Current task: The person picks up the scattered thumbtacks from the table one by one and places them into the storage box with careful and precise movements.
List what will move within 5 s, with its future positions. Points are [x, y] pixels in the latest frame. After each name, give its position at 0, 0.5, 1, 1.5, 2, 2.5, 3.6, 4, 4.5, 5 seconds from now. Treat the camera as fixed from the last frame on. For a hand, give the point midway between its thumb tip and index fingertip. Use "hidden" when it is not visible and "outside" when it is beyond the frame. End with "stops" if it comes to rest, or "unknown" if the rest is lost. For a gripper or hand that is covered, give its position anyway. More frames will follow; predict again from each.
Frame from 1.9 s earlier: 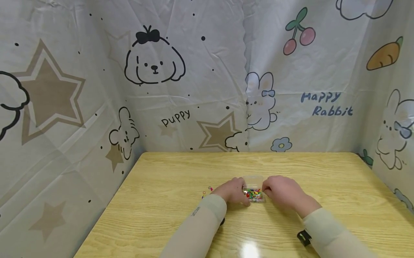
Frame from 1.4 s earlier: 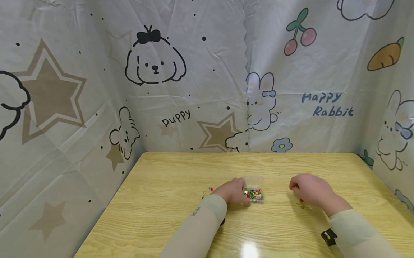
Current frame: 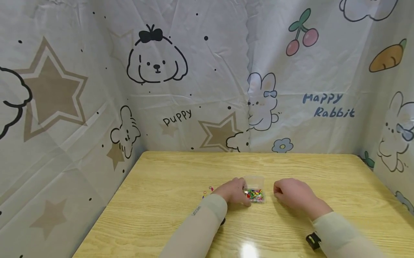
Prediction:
red thumbtack: [276, 195] [260, 195] hidden hidden hidden hidden hidden hidden hidden hidden
white thumbtack: hidden hidden hidden [304, 201] [303, 199] [282, 197] hidden hidden hidden hidden
right hand: [270, 193] [255, 195] [273, 191] [297, 194] [295, 197] [275, 195] [273, 189] [295, 195] [298, 199] [297, 199]

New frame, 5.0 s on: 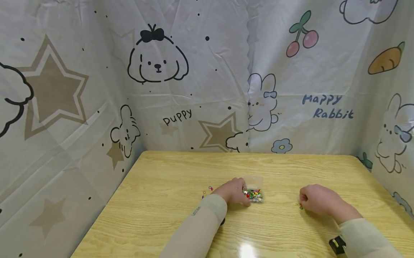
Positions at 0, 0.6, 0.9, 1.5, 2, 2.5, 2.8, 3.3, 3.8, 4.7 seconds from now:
red thumbtack: [301, 201] [276, 197] [265, 195] [263, 195] hidden hidden hidden hidden hidden hidden
yellow thumbtack: [298, 204] hidden hidden hidden hidden [297, 200] [296, 200] [277, 197] [263, 193] hidden
right hand: [296, 200] [272, 193] [263, 192] [262, 192] [281, 193] [292, 197] [291, 196] [273, 195] [260, 192] [274, 188]

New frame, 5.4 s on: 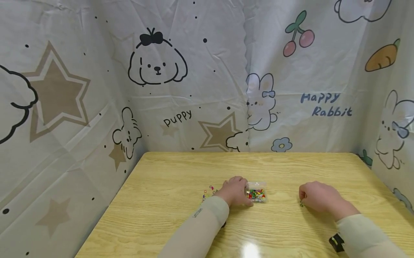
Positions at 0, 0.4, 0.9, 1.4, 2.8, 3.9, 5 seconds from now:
green thumbtack: [301, 205] [298, 200] [268, 193] [262, 193] hidden hidden hidden
small metal thumbtack: hidden hidden hidden hidden [301, 204] [263, 196] hidden
right hand: [296, 196] [291, 194] [263, 191] [258, 194] [294, 200] [258, 195] [297, 194]

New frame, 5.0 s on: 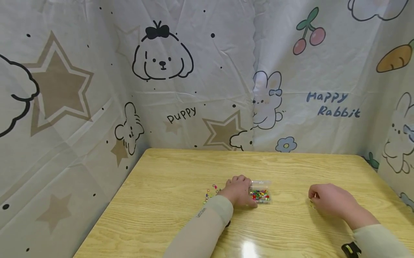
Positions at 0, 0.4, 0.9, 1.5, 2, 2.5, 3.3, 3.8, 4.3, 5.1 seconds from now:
small metal thumbtack: [312, 201] [311, 203] [296, 201] [270, 196] [266, 194] hidden hidden hidden hidden hidden
small metal thumbtack: hidden hidden hidden hidden [316, 204] [315, 204] [313, 204] [313, 204] [296, 201] [268, 196]
right hand: [302, 196] [304, 201] [289, 198] [264, 193] [261, 195] [267, 193] [305, 201] [305, 202] [288, 198] [262, 195]

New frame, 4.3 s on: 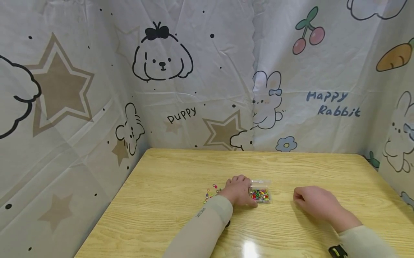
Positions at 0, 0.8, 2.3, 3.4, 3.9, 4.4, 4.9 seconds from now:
small metal thumbtack: [296, 200] [268, 195] hidden hidden hidden hidden hidden
small metal thumbtack: hidden [317, 203] [316, 201] [290, 200] [269, 197] [267, 195] hidden
right hand: [288, 198] [262, 194] [308, 196] [283, 196] [265, 194] [262, 194] [291, 191]

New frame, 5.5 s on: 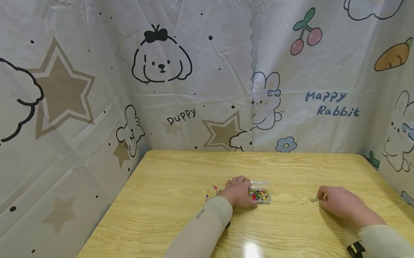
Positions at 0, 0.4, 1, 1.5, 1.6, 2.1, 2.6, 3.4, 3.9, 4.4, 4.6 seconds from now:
small metal thumbtack: [316, 199] [316, 199] [313, 198] [288, 197] [282, 197] [265, 196] [264, 196] hidden hidden hidden hidden
dark-rimmed thumbtack: [312, 201] [312, 201] [312, 201] [312, 201] [312, 201] [312, 201] [312, 201] [312, 201] [307, 200] [273, 198] [264, 197]
right hand: [310, 197] [308, 197] [304, 196] [281, 194] [275, 194] [260, 195] [257, 195] [302, 194] [298, 196] [266, 195] [259, 195]

